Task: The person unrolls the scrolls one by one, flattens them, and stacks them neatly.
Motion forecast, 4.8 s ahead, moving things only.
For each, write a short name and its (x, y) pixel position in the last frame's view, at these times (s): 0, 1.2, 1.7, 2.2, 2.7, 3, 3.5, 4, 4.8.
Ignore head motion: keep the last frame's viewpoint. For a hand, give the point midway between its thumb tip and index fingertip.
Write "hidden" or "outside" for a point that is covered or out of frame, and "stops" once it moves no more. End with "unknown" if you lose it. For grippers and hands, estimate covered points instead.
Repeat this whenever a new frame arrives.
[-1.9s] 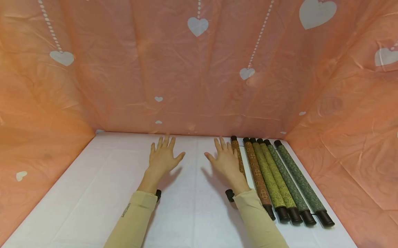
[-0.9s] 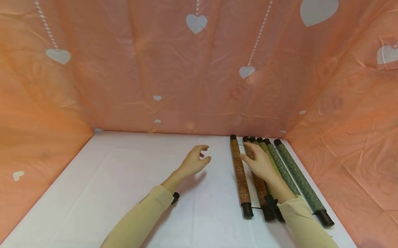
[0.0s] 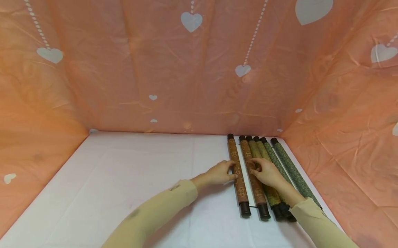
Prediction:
brown patterned scroll: (246, 172) (232, 171) (208, 173) (191, 179) (184, 188) stops
left hand: (235, 170) (227, 167) (202, 169) (184, 177) (177, 187) (176, 190) (178, 187) stops
right hand: (248, 166) (234, 166) (210, 165) (193, 173) (185, 182) (184, 184) (185, 184) (186, 183) (191, 184)

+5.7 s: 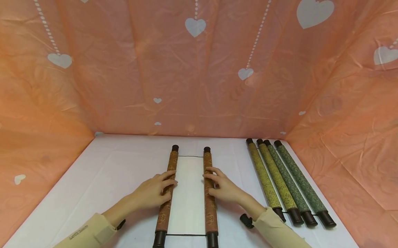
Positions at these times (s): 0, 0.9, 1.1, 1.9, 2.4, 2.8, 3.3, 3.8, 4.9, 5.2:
left hand: (171, 188) (163, 188) (160, 187) (155, 187) (148, 185) (146, 184) (141, 185) (136, 184) (123, 184) (121, 185)
right hand: (204, 183) (210, 183) (213, 183) (221, 184) (228, 181) (230, 182) (236, 182) (238, 181) (242, 181) (241, 181)

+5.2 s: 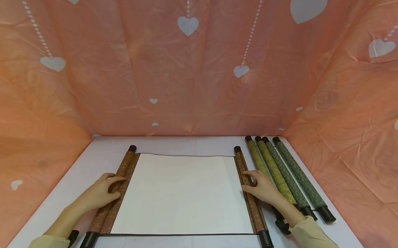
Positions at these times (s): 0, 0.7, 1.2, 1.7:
brown patterned scroll: (185, 191) (180, 191) (180, 178) (180, 171)
left hand: (120, 187) (114, 186) (115, 175) (121, 166)
right hand: (240, 180) (243, 177) (242, 164) (238, 157)

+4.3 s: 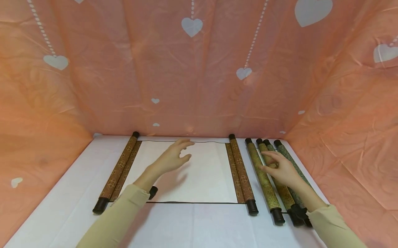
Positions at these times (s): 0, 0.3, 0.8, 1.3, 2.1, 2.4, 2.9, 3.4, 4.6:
yellow-green patterned scroll: (268, 177) (268, 177) (268, 177) (267, 177) (268, 177) (267, 172) (252, 160) (216, 159) (195, 169)
left hand: (190, 150) (219, 154) (252, 167) (262, 174) (262, 173) (262, 168) (247, 153) (211, 149) (188, 152)
right hand: (258, 160) (268, 168) (271, 173) (269, 174) (268, 174) (268, 168) (254, 156) (220, 157) (201, 165)

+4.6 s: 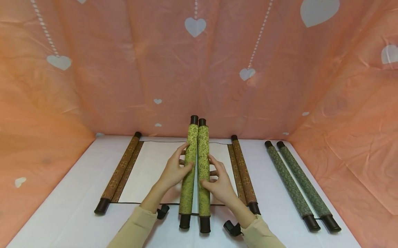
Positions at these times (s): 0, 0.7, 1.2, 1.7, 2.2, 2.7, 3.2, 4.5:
left hand: (190, 153) (192, 157) (187, 155) (182, 153) (184, 154) (178, 153) (175, 153) (169, 151)
right hand: (202, 167) (202, 168) (208, 164) (213, 164) (211, 163) (218, 161) (222, 161) (228, 158)

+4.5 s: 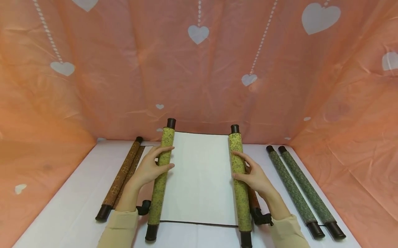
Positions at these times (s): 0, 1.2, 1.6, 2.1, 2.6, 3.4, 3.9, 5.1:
left hand: (171, 156) (162, 155) (159, 151) (151, 153) (151, 154) (144, 154) (143, 152) (137, 153)
right hand: (230, 163) (235, 160) (242, 156) (248, 159) (247, 158) (256, 158) (258, 158) (266, 158)

